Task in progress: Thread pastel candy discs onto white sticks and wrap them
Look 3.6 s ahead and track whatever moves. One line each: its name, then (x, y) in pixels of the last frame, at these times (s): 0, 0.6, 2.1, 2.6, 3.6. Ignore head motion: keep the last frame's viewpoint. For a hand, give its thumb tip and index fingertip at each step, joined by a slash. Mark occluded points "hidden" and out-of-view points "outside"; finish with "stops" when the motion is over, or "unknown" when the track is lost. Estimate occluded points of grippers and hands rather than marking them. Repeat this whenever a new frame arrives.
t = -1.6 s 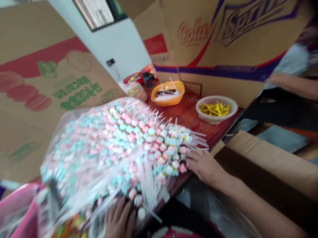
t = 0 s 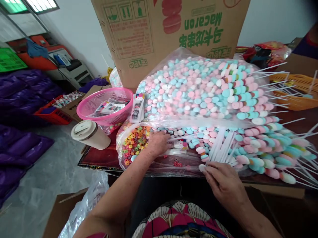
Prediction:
clear printed candy wrapper: (176, 147) (170, 150) (196, 166) (188, 184) (202, 169)
left hand: (171, 146)/(169, 140) (169, 152)/(167, 147) (199, 171)/(191, 162) (187, 172)/(183, 166) (187, 167)/(185, 172)
right hand: (204, 170)/(202, 167) (177, 143)/(176, 144) (191, 158)/(202, 164) (186, 162)/(200, 168) (212, 160)/(221, 176)

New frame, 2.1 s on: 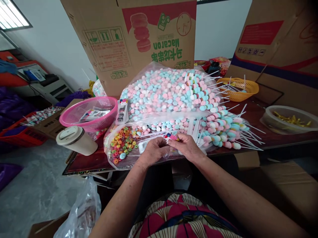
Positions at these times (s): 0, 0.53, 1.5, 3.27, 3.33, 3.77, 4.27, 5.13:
clear printed candy wrapper: (168, 141) (161, 152) (174, 145) (172, 142) (175, 142) (174, 142) (175, 147) (169, 145)
left hand: (173, 149)/(170, 146) (165, 151)/(163, 149) (167, 151)/(166, 156) (179, 157)/(178, 154) (180, 158)/(177, 154) (181, 157)/(177, 150) (180, 159)/(176, 151) (168, 152)/(163, 151)
right hand: (168, 141)/(177, 145) (162, 142)/(172, 145) (185, 142)/(192, 152) unknown

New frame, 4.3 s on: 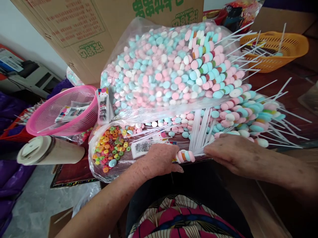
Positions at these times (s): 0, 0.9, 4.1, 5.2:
clear printed candy wrapper: (174, 159) (166, 156) (165, 155) (170, 154)
left hand: (181, 170)/(176, 156) (166, 161)/(159, 156) (172, 177)/(176, 143) (182, 169)/(177, 158)
right hand: (211, 154)/(219, 158) (218, 165)/(217, 172) (214, 153)/(214, 161) (217, 163)/(209, 167)

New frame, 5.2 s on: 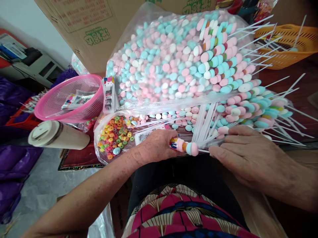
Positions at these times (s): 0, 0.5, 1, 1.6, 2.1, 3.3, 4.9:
pastel candy skewer: (185, 147) (183, 149) (187, 152) (183, 149) (186, 149) (181, 147) (165, 169)
clear printed candy wrapper: (173, 143) (178, 150) (170, 156) (178, 149) (182, 150) (182, 147) (168, 168)
left hand: (185, 157)/(181, 147) (185, 163)/(181, 143) (174, 175)/(172, 166) (178, 154)/(178, 150) (194, 166)/(193, 142) (194, 162)/(189, 155) (185, 168)/(180, 174)
right hand: (221, 151)/(212, 155) (212, 150)/(211, 158) (217, 150)/(214, 156) (213, 152)/(212, 160) (207, 145)/(209, 153) (200, 146)/(202, 152) (189, 167)/(186, 167)

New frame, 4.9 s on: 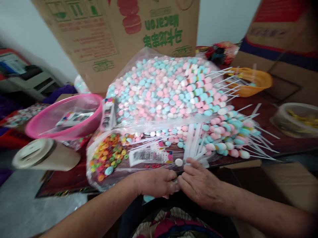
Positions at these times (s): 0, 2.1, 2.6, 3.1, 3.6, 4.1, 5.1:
pastel candy skewer: (158, 192) (150, 165) (147, 184) (120, 180) (124, 173) (139, 178) (138, 186)
clear printed candy wrapper: (161, 190) (148, 168) (145, 186) (119, 182) (123, 177) (139, 178) (138, 186)
bunch of gold twist ties: hidden hidden (150, 141) (142, 149) (133, 146) stops
single gold twist tie: hidden hidden hidden hidden hidden (144, 158) (140, 167)
left hand: (178, 188)/(173, 196) (148, 176)/(150, 173) (144, 187)/(149, 190) (120, 183)/(125, 187) (125, 172)/(128, 175) (141, 161)/(141, 160) (139, 169)/(144, 173)

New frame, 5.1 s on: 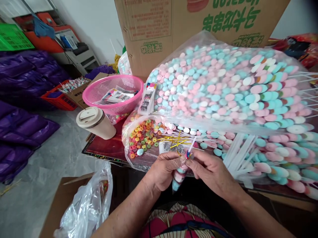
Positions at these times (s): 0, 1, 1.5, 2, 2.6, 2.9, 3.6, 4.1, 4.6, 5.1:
pastel candy skewer: (180, 175) (194, 138) (250, 162) hidden hidden hidden hidden hidden hidden hidden
clear printed candy wrapper: (180, 175) (194, 138) (250, 162) hidden hidden hidden hidden hidden hidden hidden
clear printed candy wrapper: (170, 148) (170, 148) (170, 148) (170, 148) (221, 150) (225, 140) (280, 159) (293, 161) (304, 167) (265, 150)
right hand: (187, 159)/(183, 150) (183, 162)/(191, 173) (255, 185)/(252, 176) (254, 192)/(244, 188) (217, 152)/(212, 151) (220, 144)/(214, 143) (250, 150)/(266, 167) (265, 156)/(276, 173) (271, 160)/(275, 172) outside

